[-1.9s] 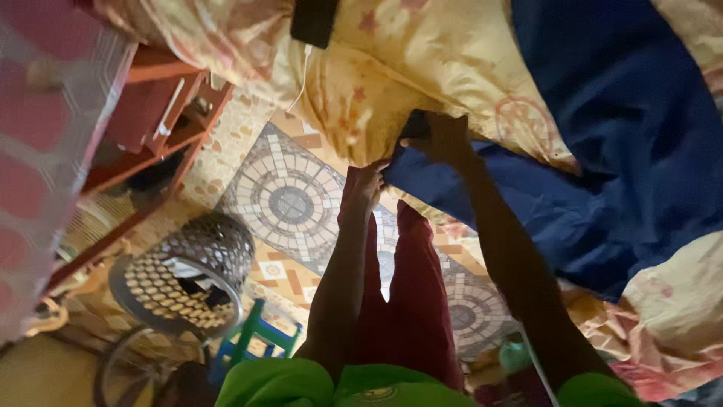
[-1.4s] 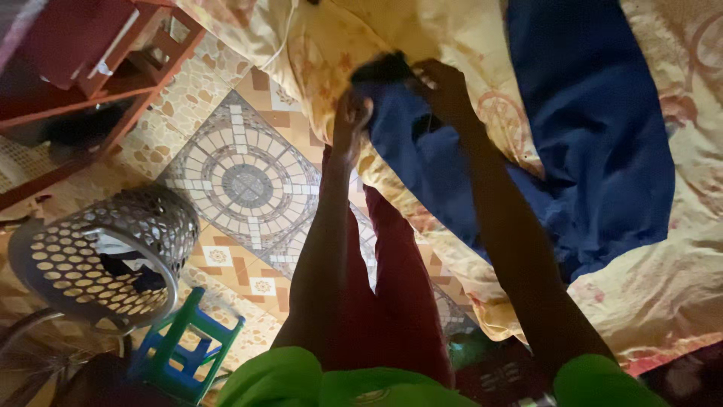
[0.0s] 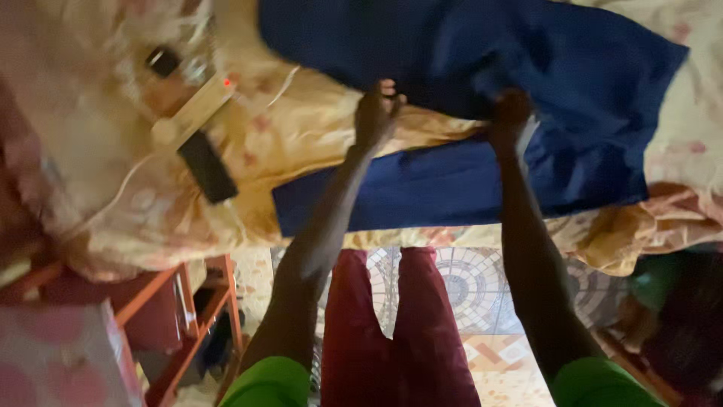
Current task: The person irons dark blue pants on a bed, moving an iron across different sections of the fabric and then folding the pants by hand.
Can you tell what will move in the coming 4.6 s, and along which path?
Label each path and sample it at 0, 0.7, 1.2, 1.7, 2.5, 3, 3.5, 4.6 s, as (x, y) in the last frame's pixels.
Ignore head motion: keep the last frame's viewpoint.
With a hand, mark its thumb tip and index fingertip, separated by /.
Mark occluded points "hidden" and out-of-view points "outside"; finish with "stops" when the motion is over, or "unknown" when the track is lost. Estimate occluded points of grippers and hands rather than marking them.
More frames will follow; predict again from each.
dark blue pants: (497, 113) (491, 99) (470, 79) (504, 69) (508, 104) stops
white and blue clothes iron: hidden outside outside outside hidden hidden hidden (390, 66)
left hand: (400, 97)/(389, 84) (545, 25)/outside outside outside (309, 61)/(273, 42) (319, 121)/(319, 113) (304, 121)/(303, 116) (325, 86)/(302, 75)
right hand: (500, 103)/(504, 102) (587, 79)/(615, 80) (537, 132)/(548, 126) (563, 120)/(573, 119) (343, 99)/(354, 62) (269, 14)/outside outside (382, 83)/(394, 83)

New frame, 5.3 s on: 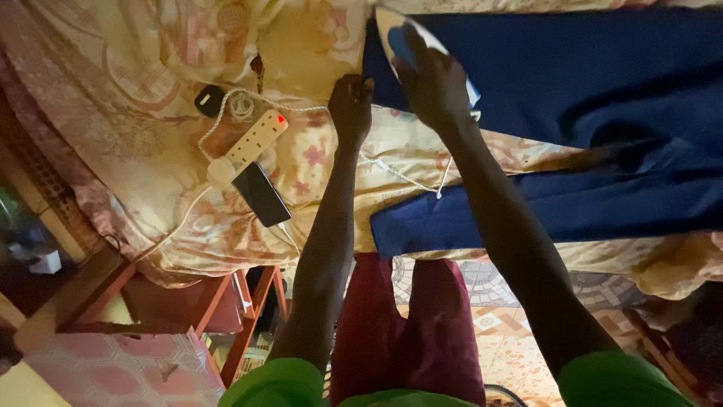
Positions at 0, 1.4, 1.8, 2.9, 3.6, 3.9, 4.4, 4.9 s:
white and blue clothes iron: (420, 62) (470, 67) (475, 51) (509, 83) (580, 57) (588, 70) (581, 83) (605, 81)
left hand: (367, 84)/(361, 87) (421, 68)/(418, 33) (417, 68)/(415, 24) (445, 85)/(447, 40) (445, 80)/(451, 33) (439, 84)/(442, 37) (476, 85)/(489, 44) (487, 80)/(502, 37)
right hand: (396, 59)/(408, 21) (458, 59)/(484, 38) (442, 59)/(473, 27) (476, 77)/(508, 60) (538, 45)/(572, 29) (545, 53)/(578, 40) (541, 67)/(573, 57) (559, 65)/(589, 55)

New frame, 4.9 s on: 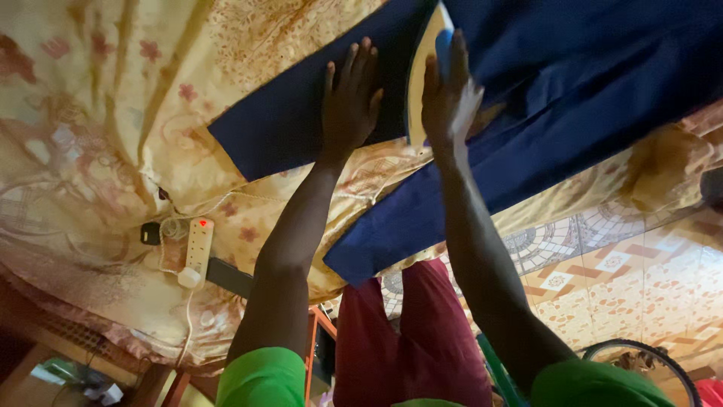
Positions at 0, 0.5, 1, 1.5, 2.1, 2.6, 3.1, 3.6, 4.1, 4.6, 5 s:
white and blue clothes iron: (438, 77) (421, 83) (424, 81) (423, 71) (392, 67) (397, 86) (407, 100) (384, 104) (374, 110) (384, 104) (388, 74)
left hand: (382, 89)/(373, 48) (364, 93)/(338, 55) (346, 91)/(315, 54) (338, 99)/(301, 70) (333, 96)/(298, 67) (325, 103)/(297, 69) (328, 124)/(312, 113) (324, 119)/(304, 115) (327, 121)/(306, 114) (324, 123)/(304, 118) (307, 114)/(284, 104)
right hand: (432, 53)/(457, 32) (401, 72)/(423, 41) (407, 69)/(431, 38) (403, 68)/(417, 34) (375, 61)/(388, 27) (371, 120)/(353, 87) (386, 129)/(368, 102) (360, 118)/(355, 83) (349, 123)/(343, 88) (361, 109)/(366, 75) (368, 74)/(378, 38)

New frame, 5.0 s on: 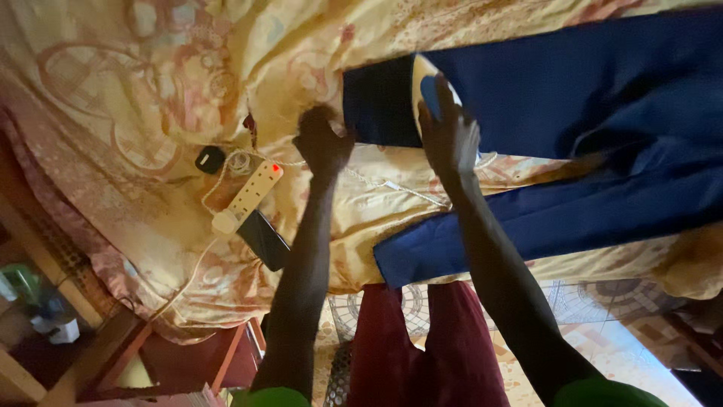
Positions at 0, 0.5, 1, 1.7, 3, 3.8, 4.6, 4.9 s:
white and blue clothes iron: (442, 107) (463, 91) (484, 89) (487, 129) (524, 102) (520, 104) (512, 114) (515, 105)
left hand: (348, 123)/(330, 108) (405, 108)/(399, 69) (399, 107)/(390, 70) (424, 123)/(420, 86) (462, 100)/(475, 64) (459, 98)/(472, 64) (453, 106)/(452, 67) (447, 110)/(450, 70)
right hand: (423, 102)/(442, 74) (451, 83)/(477, 59) (478, 69)/(505, 45) (483, 109)/(509, 93) (506, 112)/(565, 68) (508, 102)/(563, 73) (517, 100)/(546, 77) (513, 86)/(528, 72)

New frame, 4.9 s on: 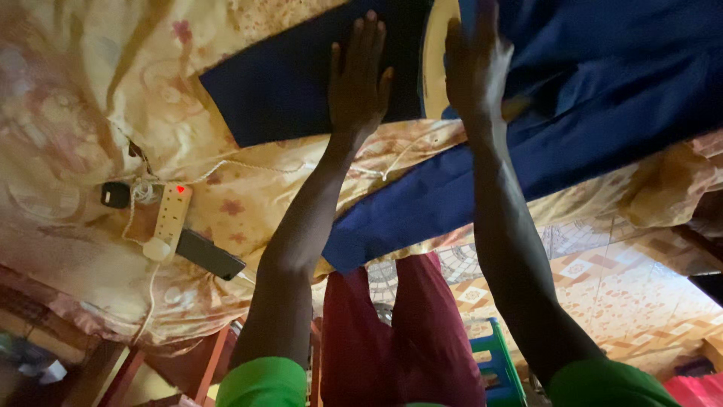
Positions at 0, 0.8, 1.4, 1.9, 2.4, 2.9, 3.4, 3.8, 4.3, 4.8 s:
white and blue clothes iron: (458, 54) (494, 70) (475, 46) (448, 46) (439, 47) (416, 55) (383, 75) (369, 58) (356, 84) (343, 98)
left hand: (390, 73)/(380, 26) (453, 51)/outside (427, 51)/(427, 4) (381, 62)/(372, 15) (372, 69)/(354, 23) (359, 70)/(335, 30) (348, 76)/(327, 38) (333, 85)/(324, 46) (317, 95)/(302, 81) (299, 94)/(297, 82)
right hand: (452, 31)/(463, 10) (502, 54)/(531, 27) (470, 31)/outside (438, 27)/outside (429, 27)/outside (405, 45)/(422, 4) (372, 75)/(386, 29) (357, 65)/(371, 16) (346, 83)/(359, 39) (329, 100)/(336, 53)

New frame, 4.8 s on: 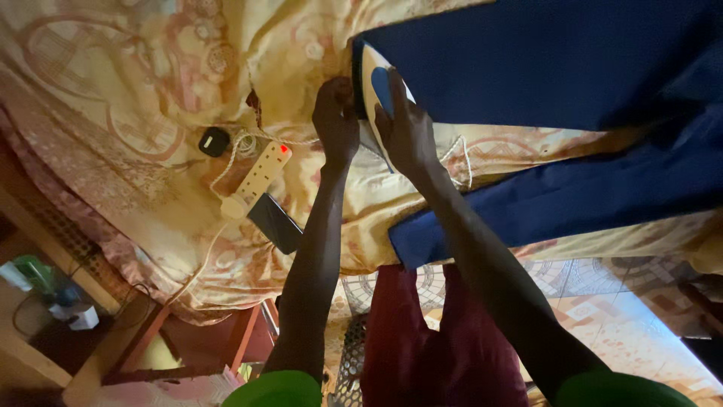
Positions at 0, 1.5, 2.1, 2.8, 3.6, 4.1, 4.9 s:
white and blue clothes iron: (390, 104) (519, 76) (560, 58) (548, 78) (563, 68) (569, 65) (573, 43)
left hand: (345, 91)/(345, 79) (457, 53)/(449, 27) (473, 63)/(478, 16) (493, 64)/(508, 15) (508, 56)/(534, 10) (521, 54)/(544, 5) (516, 54)/(536, 3)
right hand: (375, 103)/(393, 61) (515, 69)/(569, 37) (555, 41)/(619, 15) (551, 60)/(602, 39) (559, 52)/(620, 27) (573, 49)/(632, 26) (588, 21)/outside

